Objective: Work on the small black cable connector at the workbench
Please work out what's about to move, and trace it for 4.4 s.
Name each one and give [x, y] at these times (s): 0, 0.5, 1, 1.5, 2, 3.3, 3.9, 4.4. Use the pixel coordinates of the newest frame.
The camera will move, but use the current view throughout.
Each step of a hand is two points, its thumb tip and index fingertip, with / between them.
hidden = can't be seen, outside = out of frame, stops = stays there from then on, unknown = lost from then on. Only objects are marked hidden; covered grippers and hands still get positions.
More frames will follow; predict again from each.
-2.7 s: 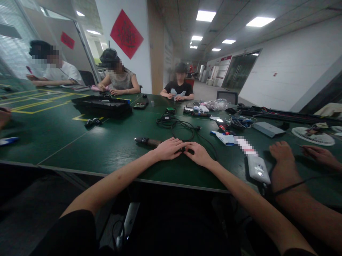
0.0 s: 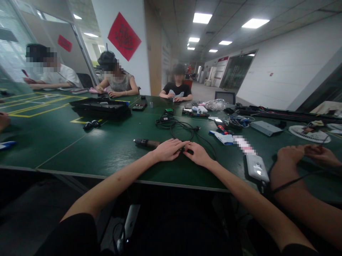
left hand: [180, 152]/[189, 142] [179, 151]/[182, 148] stops

